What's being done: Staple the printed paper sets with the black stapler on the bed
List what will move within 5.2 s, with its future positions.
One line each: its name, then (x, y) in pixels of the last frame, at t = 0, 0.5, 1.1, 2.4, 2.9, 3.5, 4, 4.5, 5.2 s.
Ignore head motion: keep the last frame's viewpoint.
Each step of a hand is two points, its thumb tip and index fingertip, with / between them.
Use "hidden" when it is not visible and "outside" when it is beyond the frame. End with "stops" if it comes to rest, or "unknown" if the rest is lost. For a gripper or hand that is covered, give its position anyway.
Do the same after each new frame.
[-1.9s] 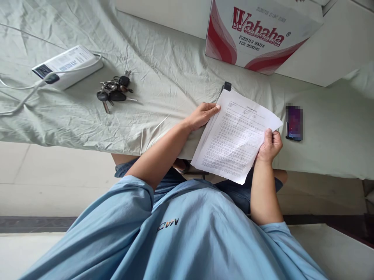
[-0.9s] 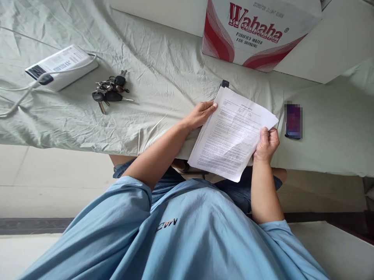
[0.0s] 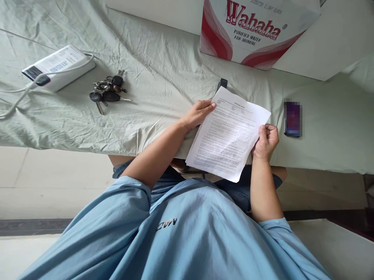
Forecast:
stack of printed white papers: (228, 134) (233, 124) (262, 134) (259, 113) (247, 129) (238, 150) (232, 142) stops
left hand: (218, 102)/(220, 109) (217, 92)/(221, 98) (225, 105)/(234, 110) unknown
right hand: (262, 124)/(262, 127) (234, 185)/(230, 181) (238, 173)/(238, 162) (252, 143)/(258, 137) (275, 156)/(278, 148) (250, 120)/(250, 123) (252, 117)/(258, 126) (249, 119)/(255, 126) (251, 119)/(255, 124)

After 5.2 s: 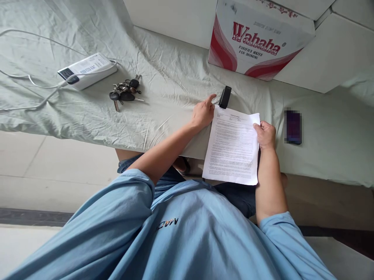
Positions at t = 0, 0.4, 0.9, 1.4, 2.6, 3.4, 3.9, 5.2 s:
left hand: (211, 107)/(217, 97) (213, 108)/(219, 94) (213, 108)/(223, 105) (205, 112)/(211, 102) (209, 114)/(213, 110) (204, 115)/(211, 106) (215, 113)/(209, 117) (214, 113)/(212, 116)
right hand: (253, 125)/(257, 130) (253, 124)/(256, 129) (254, 123)/(258, 131) (257, 123)/(256, 128) (259, 124)/(258, 128) (260, 123)/(257, 127) (259, 123)/(258, 127) (262, 121)/(261, 122)

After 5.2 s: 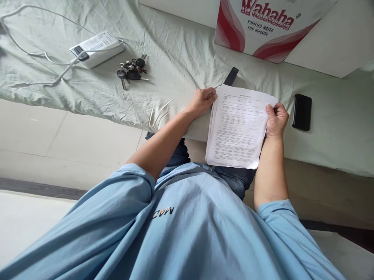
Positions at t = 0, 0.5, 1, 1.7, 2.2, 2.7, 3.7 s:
stack of printed white papers: (240, 127) (239, 125) (237, 126) (230, 127) (234, 127) stops
left hand: (218, 96)/(216, 99) (220, 96)/(211, 98) (220, 94)/(210, 97) (215, 94)/(204, 98) stops

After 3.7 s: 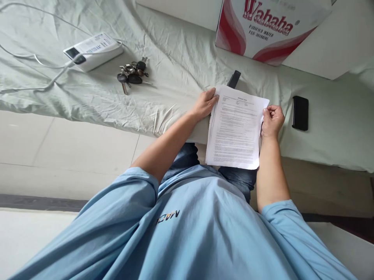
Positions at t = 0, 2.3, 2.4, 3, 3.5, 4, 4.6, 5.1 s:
stack of printed white papers: (237, 128) (237, 127) (237, 127) (236, 126) (234, 127) (260, 97) (275, 116) (265, 114)
left hand: (223, 96)/(209, 101) (225, 96)/(220, 103) (224, 96)/(221, 103) (222, 94)/(224, 99) (223, 93)/(220, 101) (218, 80)/(228, 83) (227, 109)/(226, 108) (230, 103)/(227, 111)
right hand: (262, 107)/(266, 111) (265, 107)/(266, 111) (266, 106)/(266, 111) (264, 104)/(266, 110) (256, 114)/(260, 107) (266, 144)/(269, 131) (275, 135)/(284, 127) (275, 141)/(285, 132)

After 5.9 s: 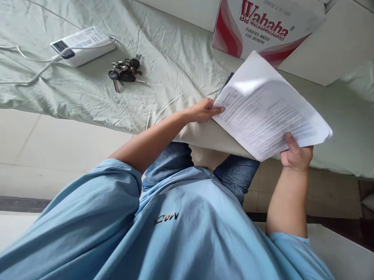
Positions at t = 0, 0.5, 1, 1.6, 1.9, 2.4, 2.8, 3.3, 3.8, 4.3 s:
stack of printed white papers: (269, 109) (249, 134) (241, 141) (228, 137) (229, 134) (230, 132) (232, 128) (235, 134) (237, 136) (241, 139)
left hand: (227, 113)/(221, 116) (229, 121)/(221, 124) (221, 118)/(217, 116) (215, 98)/(217, 92) (218, 98)/(218, 96) (219, 107)/(213, 105) (217, 104)/(215, 106) (214, 99)/(217, 101) (214, 98)/(225, 86) (217, 102)/(231, 94)
right hand: (281, 134)/(293, 127) (276, 137)/(281, 129) (253, 111)/(255, 112) (251, 113)/(256, 121) (256, 110)/(259, 120) (259, 112)/(261, 119) (260, 118)/(260, 125) (256, 122)/(259, 127) (256, 124)/(259, 129) (259, 123)/(261, 129)

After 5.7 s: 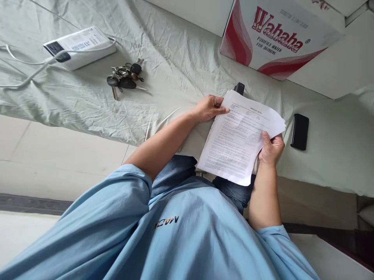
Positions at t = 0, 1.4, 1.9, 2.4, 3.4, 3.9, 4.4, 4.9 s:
stack of printed white papers: (240, 137) (235, 141) (232, 141) (232, 141) (232, 139) (248, 123) (275, 131) (272, 117)
left hand: (236, 111)/(226, 112) (229, 100)/(225, 111) (230, 100)/(226, 112) (229, 100)/(223, 112) (231, 99)/(227, 108) (222, 86)/(229, 93) unknown
right hand: (261, 131)/(264, 129) (267, 131)/(267, 134) (271, 130)/(272, 133) (266, 127)/(265, 132) (263, 131)/(270, 128) (257, 163)/(261, 162) (283, 153)/(298, 146) (276, 147)/(289, 137)

